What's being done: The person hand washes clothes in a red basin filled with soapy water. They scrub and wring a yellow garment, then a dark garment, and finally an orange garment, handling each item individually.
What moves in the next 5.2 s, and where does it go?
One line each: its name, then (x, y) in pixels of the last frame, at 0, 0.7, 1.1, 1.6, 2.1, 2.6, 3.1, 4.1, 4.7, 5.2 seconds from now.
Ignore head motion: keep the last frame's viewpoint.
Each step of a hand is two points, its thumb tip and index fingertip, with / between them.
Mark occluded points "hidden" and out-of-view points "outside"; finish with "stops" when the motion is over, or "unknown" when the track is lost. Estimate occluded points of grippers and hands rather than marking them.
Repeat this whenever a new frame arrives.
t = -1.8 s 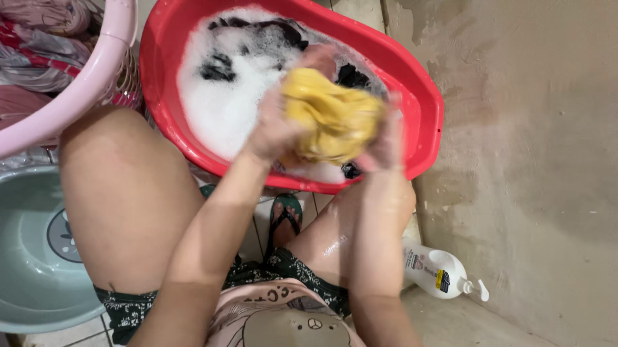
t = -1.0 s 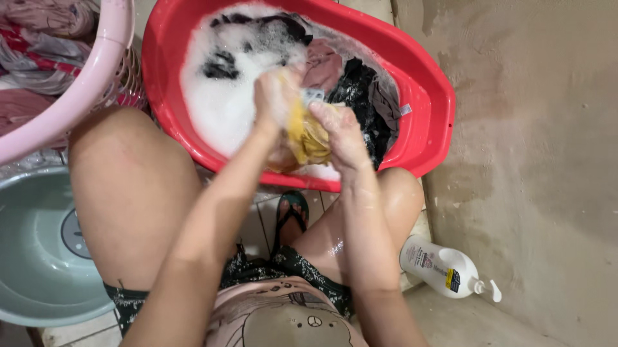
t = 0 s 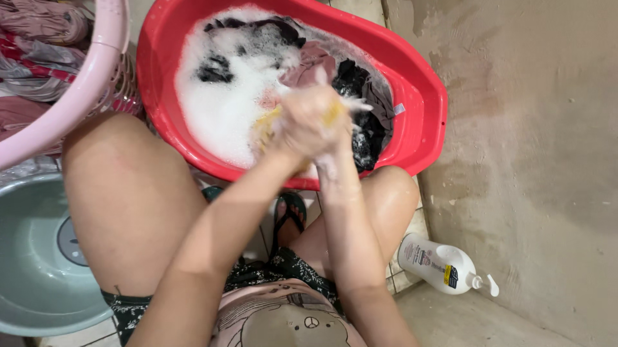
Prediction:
yellow garment: (282, 127) (319, 130) (331, 96) (261, 133) (369, 65) (328, 116) (325, 128) (335, 61) (288, 133) (279, 146)
left hand: (345, 95)/(331, 101) (305, 119)/(300, 122) (293, 110)/(289, 108) (330, 68)/(315, 93) (354, 110)/(384, 25) (234, 93)/(245, 88) (295, 151)/(309, 110) outside (344, 132)/(347, 123) (284, 109)/(284, 107)
right hand: (326, 99)/(313, 99) (350, 104)/(352, 96) (406, 93)/(390, 67) (316, 104)/(304, 95) (314, 100)/(331, 78) (429, 114)/(435, 93) (357, 101)/(370, 85) (406, 88)/(405, 86) (340, 108)/(318, 100) (299, 110)/(293, 113)

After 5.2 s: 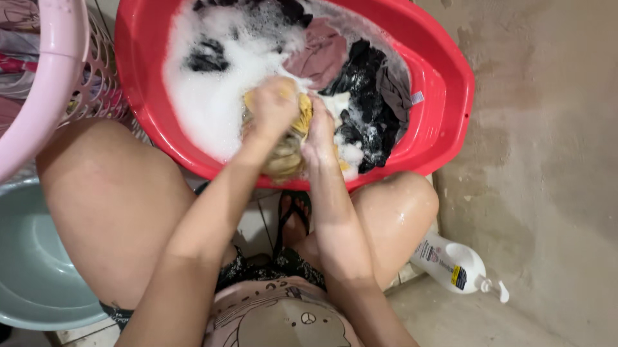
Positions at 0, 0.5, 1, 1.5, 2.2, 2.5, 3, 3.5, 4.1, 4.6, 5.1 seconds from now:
yellow garment: (288, 133) (288, 131) (283, 177) (304, 124) (272, 122) (288, 115) (283, 121) (309, 107) (272, 129) (275, 134) (353, 138)
left hand: (293, 93)/(293, 91) (276, 113)/(265, 97) (278, 132)/(270, 123) (296, 123)/(287, 106) (309, 102)/(306, 97) (316, 110)/(314, 110) (325, 138)/(324, 136) (242, 52)/(244, 59) (325, 117)/(320, 119) (254, 43)/(249, 56) (269, 122)/(248, 109)
right hand: (309, 94)/(302, 98) (302, 113)/(309, 110) (302, 113)/(305, 115) (329, 92)/(324, 92) (295, 92)/(271, 97) (300, 95)/(277, 97) (304, 97)/(289, 99) (393, 92)/(372, 85) (309, 95)/(292, 96) (291, 107)/(283, 114) (477, 143)/(456, 135)

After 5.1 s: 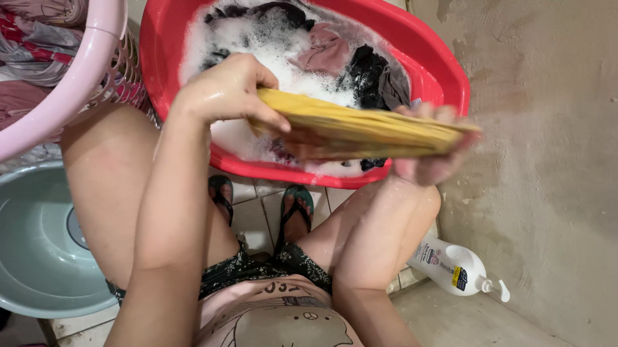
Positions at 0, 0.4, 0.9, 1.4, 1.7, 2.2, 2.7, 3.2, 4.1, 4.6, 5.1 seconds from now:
yellow garment: (352, 130) (288, 127) (278, 127) (345, 128) (298, 129) (289, 122) (277, 119) (294, 107) (347, 67) (327, 93) (314, 131)
left hand: (276, 115)/(257, 102) (339, 127)/(339, 126) (320, 110)/(317, 116) (314, 130)/(316, 116) (352, 149)/(349, 139) (317, 104)/(315, 104) (285, 146)/(284, 125) (290, 137)/(289, 134) unknown
right hand: (464, 134)/(445, 127) (327, 91)/(310, 86) (330, 106)/(303, 92) (420, 99)/(398, 92) (344, 95)/(322, 89) (309, 109)/(293, 111) (295, 152)/(297, 137) (292, 152)/(294, 147) (445, 39)/(451, 24) (360, 141)/(403, 80) (285, 141)/(301, 109)

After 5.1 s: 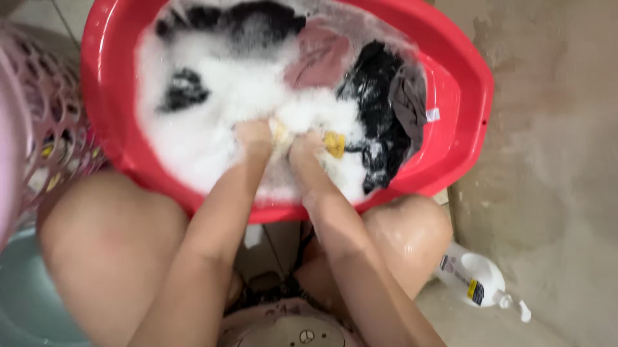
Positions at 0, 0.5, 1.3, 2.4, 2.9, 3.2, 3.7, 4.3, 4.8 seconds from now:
yellow garment: (309, 143) (338, 154) (315, 160) (330, 90) (312, 109) (321, 101) (332, 191) (124, 70) outside
mauve garment: (319, 58) (319, 58) (319, 58) (319, 58) (319, 58) (319, 58) (319, 58) (319, 58) (322, 77)
left hand: (270, 128)/(269, 106) (270, 149)/(272, 115) (337, 63)/(335, 26) (307, 85)/(307, 67) (273, 90)/(302, 81) (331, 116)/(322, 86) (332, 194)/(336, 197) (104, 76)/(80, 27) (290, 123)/(288, 103)
right hand: (279, 157)/(294, 121) (295, 157)/(297, 129) (347, 76)/(357, 57) (388, 105)/(348, 79) (320, 127)/(337, 81) (372, 83)/(349, 72) (319, 136)/(306, 131) (239, 136)/(232, 102) (290, 119)/(291, 123)

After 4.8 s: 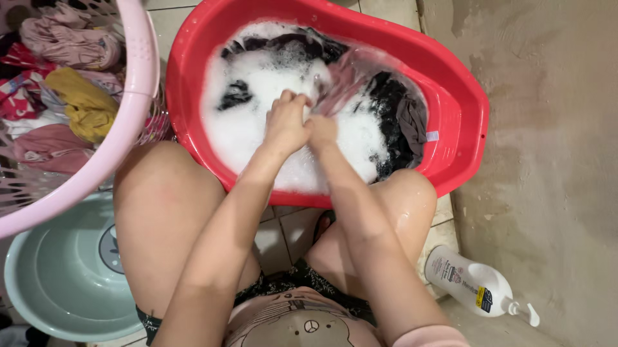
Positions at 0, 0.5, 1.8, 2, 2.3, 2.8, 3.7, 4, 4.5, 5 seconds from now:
small dark garment: hidden hidden hidden hidden (313, 150) (349, 114) (308, 127) (322, 143) (307, 157) (300, 145)
mauve garment: (338, 85) (327, 108) (370, 104) stops
orange garment: hidden hidden (309, 126) (317, 117) (283, 126) (264, 87) stops
salmon pink garment with lettering: hidden hidden (297, 95) (279, 64) (257, 70) (216, 82) stops
left hand: (309, 120)/(309, 103) (306, 107)/(297, 68) (314, 109)/(317, 115) (300, 69)/(302, 67) (286, 37)/(282, 46) (329, 136)/(324, 99) (304, 152)/(298, 131) (327, 137)/(329, 129) (366, 143)/(360, 144) (348, 125)/(342, 133)
right hand: (306, 123)/(307, 127) (345, 85)/(337, 70) (295, 146)/(289, 143) (289, 163)/(291, 162) (317, 128)/(318, 137) (403, 104)/(381, 93) (350, 129)/(354, 111) (334, 139)/(333, 127) (355, 112)/(338, 112) (336, 118)/(323, 114)

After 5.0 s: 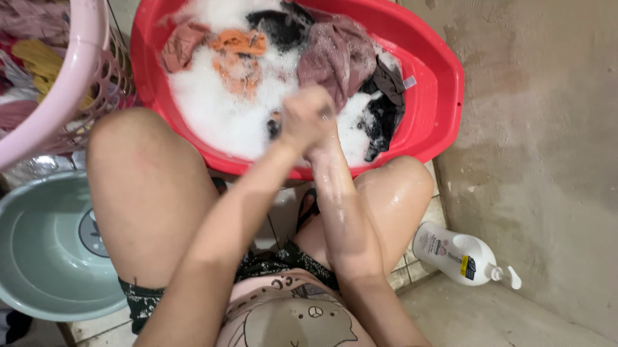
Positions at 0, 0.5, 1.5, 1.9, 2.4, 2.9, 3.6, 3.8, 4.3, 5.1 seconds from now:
small dark garment: (282, 125) (289, 129) (289, 130) (287, 136) (280, 130) (299, 131) (296, 132) (301, 128) (277, 133) (285, 140)
left hand: (326, 102)/(320, 110) (290, 70)/(285, 86) (339, 134)/(334, 128) (330, 102)/(309, 116) (356, 131)/(330, 138) (303, 52)/(307, 67) (312, 94)/(307, 91) (342, 134)/(339, 140) (330, 125)/(325, 128) (305, 106)/(307, 109)
right hand: (318, 100)/(305, 96) (296, 111)/(286, 116) (333, 118)/(341, 126) (296, 126)/(295, 105) (339, 100)/(324, 98) (301, 127)/(301, 110) (305, 107)/(292, 104) (331, 109)/(318, 102) (315, 107)/(299, 100) (284, 132)/(293, 104)

